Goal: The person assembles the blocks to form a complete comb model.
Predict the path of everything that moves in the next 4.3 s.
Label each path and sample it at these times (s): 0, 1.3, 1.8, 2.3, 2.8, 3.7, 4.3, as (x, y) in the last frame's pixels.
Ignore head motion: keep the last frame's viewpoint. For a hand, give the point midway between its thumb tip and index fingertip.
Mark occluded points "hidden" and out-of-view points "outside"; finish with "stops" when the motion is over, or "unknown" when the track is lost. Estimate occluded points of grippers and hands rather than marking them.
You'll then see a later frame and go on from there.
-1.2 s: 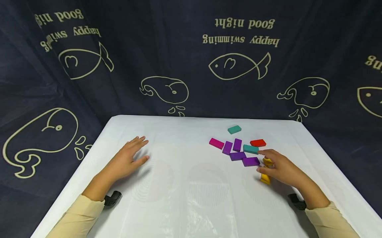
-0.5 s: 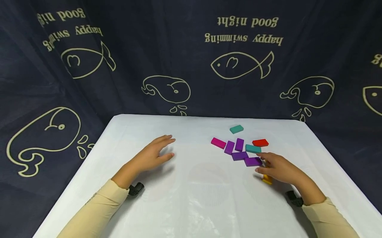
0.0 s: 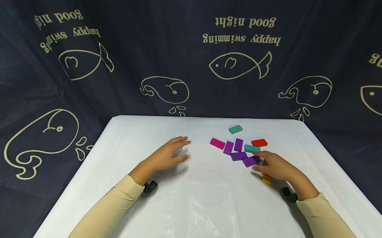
dark purple rectangular block: (239, 156) (239, 156) (240, 155) (240, 156) (240, 157) (238, 160) (216, 142)
left hand: (189, 149) (236, 154) (239, 154) (241, 156) (242, 157) (240, 161) (218, 144)

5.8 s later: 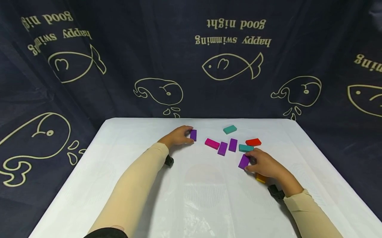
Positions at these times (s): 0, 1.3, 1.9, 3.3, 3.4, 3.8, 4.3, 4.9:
purple rectangular block: (244, 162) (244, 161) (242, 159) (202, 146) (199, 145) (194, 145) stops
right hand: (246, 163) (245, 163) (245, 159) (203, 145) (201, 145) (196, 144) stops

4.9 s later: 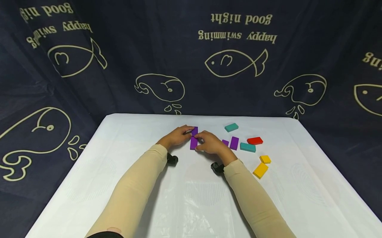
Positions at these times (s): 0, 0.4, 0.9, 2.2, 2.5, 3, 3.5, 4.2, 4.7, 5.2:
left hand: (193, 131) (193, 131) (193, 131) (194, 140) stops
right hand: (196, 143) (196, 143) (197, 143) (197, 143) (197, 144) (200, 137) (222, 139) (261, 161) (261, 170) (261, 172)

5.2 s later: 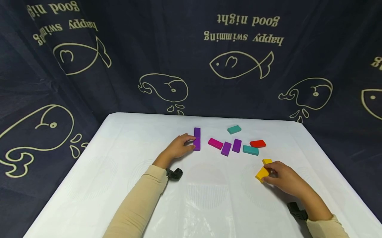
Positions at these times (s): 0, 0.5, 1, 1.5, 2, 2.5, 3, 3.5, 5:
long yellow block: (263, 174) (262, 174) (261, 173) (260, 172) (254, 167) (239, 160) (229, 155) (218, 154) (199, 158)
right hand: (264, 175) (263, 176) (264, 176) (263, 173) (257, 168) (243, 161) (232, 156) (220, 155) (201, 159)

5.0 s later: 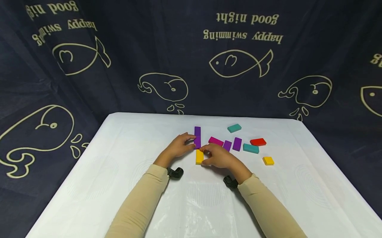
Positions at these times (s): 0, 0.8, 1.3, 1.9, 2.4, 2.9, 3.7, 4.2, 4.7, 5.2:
right hand: (201, 158) (199, 156) (199, 156) (199, 156) (199, 156) (199, 157) (210, 147) (243, 144) (263, 153) (270, 161)

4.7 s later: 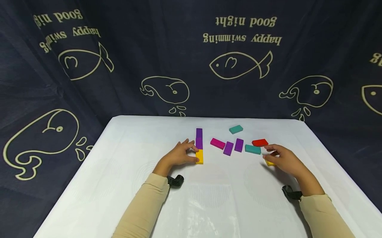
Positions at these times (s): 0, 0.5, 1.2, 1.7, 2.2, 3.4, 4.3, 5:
small yellow square block: (270, 163) (270, 162) (269, 161) (269, 161) (263, 160) (216, 162) (203, 169) (200, 167)
right hand: (265, 154) (272, 161) (270, 163) (270, 164) (264, 162) (218, 164) (203, 170) (203, 169)

